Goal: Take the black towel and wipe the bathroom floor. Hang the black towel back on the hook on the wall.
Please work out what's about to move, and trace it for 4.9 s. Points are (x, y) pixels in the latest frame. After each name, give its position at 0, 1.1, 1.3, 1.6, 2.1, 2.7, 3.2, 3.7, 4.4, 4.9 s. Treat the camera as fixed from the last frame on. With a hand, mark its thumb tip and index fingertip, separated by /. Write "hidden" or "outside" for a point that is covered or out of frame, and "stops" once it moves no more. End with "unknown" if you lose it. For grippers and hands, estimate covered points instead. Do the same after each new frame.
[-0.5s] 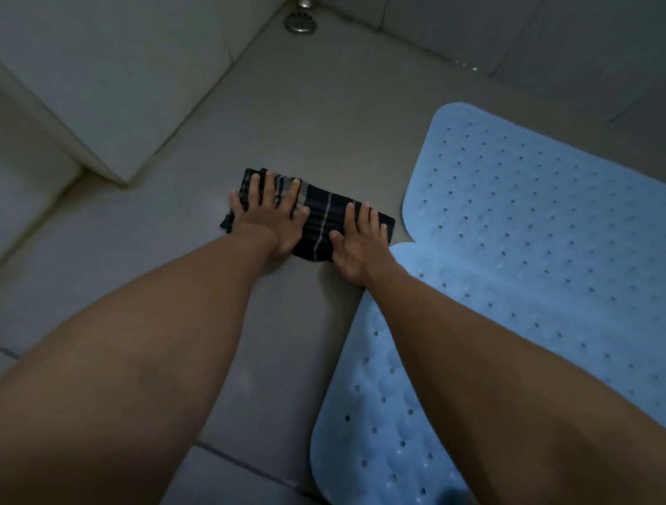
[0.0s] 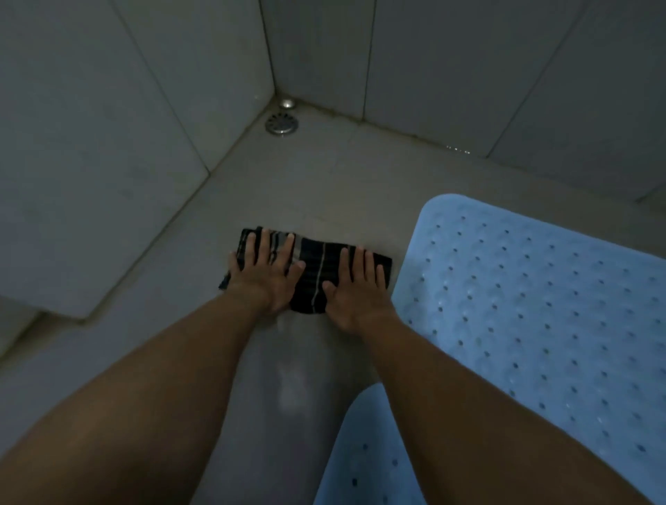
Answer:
black striped towel: (311, 274) (358, 191) (367, 178) (386, 157) (399, 144) outside hidden hidden hidden hidden
left hand: (301, 263)/(289, 234) (353, 176)/(350, 155) (359, 161)/(358, 143) (375, 143)/(375, 126) (369, 126)/(372, 116) outside unknown
right hand: (328, 280)/(348, 249) (370, 198)/(394, 179) (381, 185)/(402, 166) (406, 157)/(420, 142) (423, 166)/(429, 152) outside unknown

